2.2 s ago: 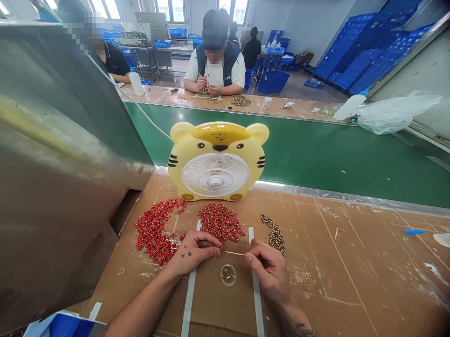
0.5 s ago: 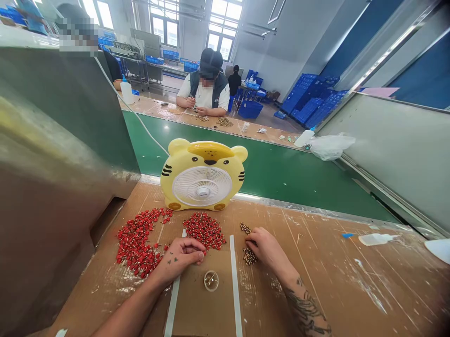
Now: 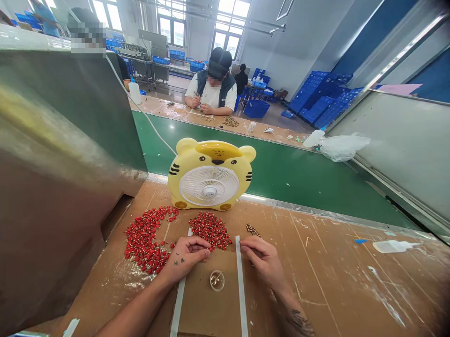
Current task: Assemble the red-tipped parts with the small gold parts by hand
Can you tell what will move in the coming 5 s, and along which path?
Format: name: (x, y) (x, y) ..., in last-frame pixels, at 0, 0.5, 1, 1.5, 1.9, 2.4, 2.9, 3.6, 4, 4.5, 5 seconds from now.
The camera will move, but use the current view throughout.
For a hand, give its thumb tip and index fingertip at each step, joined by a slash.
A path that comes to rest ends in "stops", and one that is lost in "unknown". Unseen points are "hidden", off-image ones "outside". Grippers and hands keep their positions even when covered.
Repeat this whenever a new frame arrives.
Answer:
left hand: (212, 252)/(211, 250) (210, 251)/(216, 251) (210, 251)/(217, 251) (210, 252)/(216, 253) (210, 250)/(216, 251) (210, 254)/(215, 255) (203, 227)/(209, 225) (171, 244)/(174, 249) (175, 248)/(179, 255) (204, 251)/(206, 249) (209, 254)/(209, 251)
right hand: (244, 245)/(238, 246) (218, 251)/(217, 248) (218, 252)/(216, 252) (219, 251)/(218, 254) (219, 253)/(216, 254) (217, 254)/(217, 259) (231, 248)/(227, 242) (219, 272)/(218, 274) (216, 281)/(219, 287) (219, 275)/(222, 282) (221, 275)/(222, 282)

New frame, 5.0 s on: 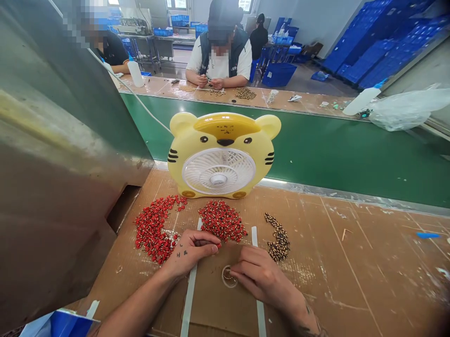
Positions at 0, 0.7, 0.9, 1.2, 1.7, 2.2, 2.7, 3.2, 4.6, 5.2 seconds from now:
thin wooden stick: (231, 273) (230, 275) (230, 276) (239, 262) (234, 253) (236, 253) (230, 274) stops
small gold part: hidden hidden hidden hidden hidden hidden hidden hidden (281, 256) (250, 248)
left hand: (219, 249)/(219, 245) (218, 247)/(218, 242) (218, 247)/(219, 242) (221, 251)/(222, 247) (223, 254)/(225, 253) (222, 252)/(223, 251) stops
right hand: (233, 273)/(234, 278) (233, 274)/(234, 280) (235, 273)/(236, 281) (251, 260)/(248, 265) (244, 254)/(241, 259) (247, 250)/(255, 267) (278, 234)/(273, 237) (273, 241)/(268, 246) (286, 259)/(283, 262) (251, 250)/(250, 254)

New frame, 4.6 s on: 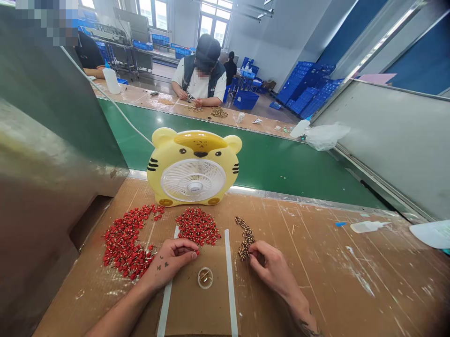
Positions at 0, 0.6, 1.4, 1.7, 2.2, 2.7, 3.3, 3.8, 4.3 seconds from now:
small gold part: (249, 253) (223, 248) (200, 250) (198, 252) (198, 251) (198, 251) hidden hidden hidden
left hand: (200, 255)/(199, 252) (200, 253)/(199, 251) (197, 252)/(197, 248) (197, 253)/(198, 248) (196, 254)/(198, 251) (196, 252)/(198, 252) (184, 226)/(189, 221) unknown
right hand: (253, 255)/(250, 258) (224, 250)/(223, 254) (202, 251)/(200, 249) (200, 251)/(196, 253) (200, 252)/(196, 253) (198, 250)/(195, 255) (220, 248)/(216, 248) (210, 274)/(208, 281) (209, 274)/(209, 282)

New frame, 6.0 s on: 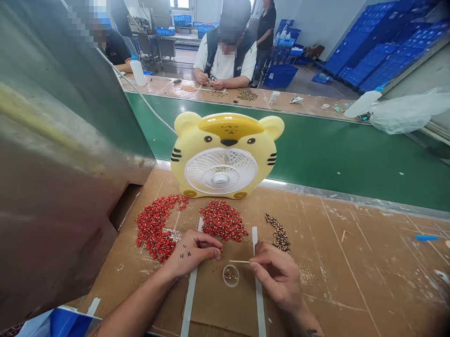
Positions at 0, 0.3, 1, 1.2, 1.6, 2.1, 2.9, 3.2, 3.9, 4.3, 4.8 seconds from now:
thin wooden stick: (240, 262) (235, 256) (234, 276) stops
left hand: (221, 252)/(224, 250) (223, 256)/(226, 254) (222, 253)/(223, 250) (223, 250)/(222, 248) (222, 250)/(222, 248) (224, 254)/(222, 249) (221, 246)/(220, 241) (219, 246)/(220, 243) (218, 247)/(221, 246) (217, 248)/(221, 250) (208, 219)/(215, 219)
right hand: (253, 263)/(252, 269) (246, 260)/(244, 264) (238, 270)/(253, 283) (261, 242)/(263, 249) (279, 233)/(275, 240) (277, 233)/(274, 239) (224, 244)/(224, 242) (222, 245)/(221, 246) (225, 247)/(221, 247) (222, 248)/(218, 249) (246, 250)/(240, 247)

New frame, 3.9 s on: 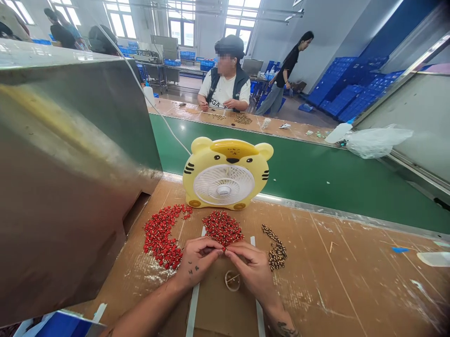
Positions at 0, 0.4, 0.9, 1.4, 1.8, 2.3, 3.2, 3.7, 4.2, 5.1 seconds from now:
thin wooden stick: (233, 277) (233, 277) (233, 277) (233, 277) (233, 277) (233, 277) (232, 277) (232, 283) (237, 263) (233, 279)
small red part: hidden hidden hidden hidden hidden hidden (218, 248) (222, 257) (225, 261) (224, 262)
left hand: (221, 252)/(224, 251) (221, 253)/(224, 255) (213, 226)/(219, 227) unknown
right hand: (228, 251)/(224, 252) (225, 253)/(222, 254) (246, 254)/(241, 253) (240, 277)/(237, 282) (238, 272)/(239, 279) (235, 281)/(234, 286) (236, 277)/(238, 285) (237, 280)/(241, 288) (246, 263)/(244, 268) (267, 248)/(265, 250)

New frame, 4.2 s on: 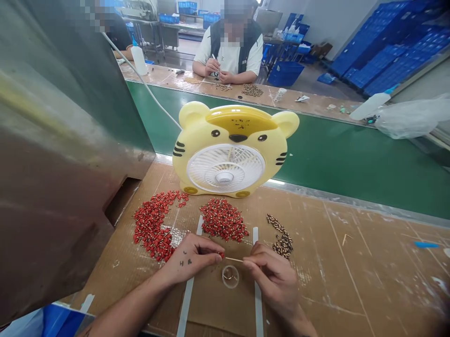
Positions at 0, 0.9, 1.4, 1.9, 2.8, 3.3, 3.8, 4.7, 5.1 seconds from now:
thin wooden stick: (236, 260) (231, 275) (231, 275) (231, 275) (231, 275) (231, 275) (231, 275) (232, 276) (231, 280)
small red part: (223, 256) (222, 256) (220, 254) (221, 253) (220, 249) (219, 251) (220, 243) hidden hidden
small gold part: hidden hidden hidden (252, 239) (222, 248) (221, 250) (223, 244) hidden hidden
left hand: (222, 258)/(226, 255) (221, 257)/(224, 255) (224, 259)/(225, 257) (225, 258)/(224, 250) (218, 253)/(222, 251) (217, 253)/(223, 252) (217, 245)/(222, 241) (199, 250)/(204, 253) (208, 247)/(218, 253)
right hand: (246, 262)/(244, 267) (272, 242)/(269, 244) (277, 232)/(274, 238) (257, 242)/(251, 240) (224, 251)/(220, 252) (224, 253)/(218, 252) (228, 247)/(222, 244) (240, 277)/(237, 280) (236, 283)/(235, 286)

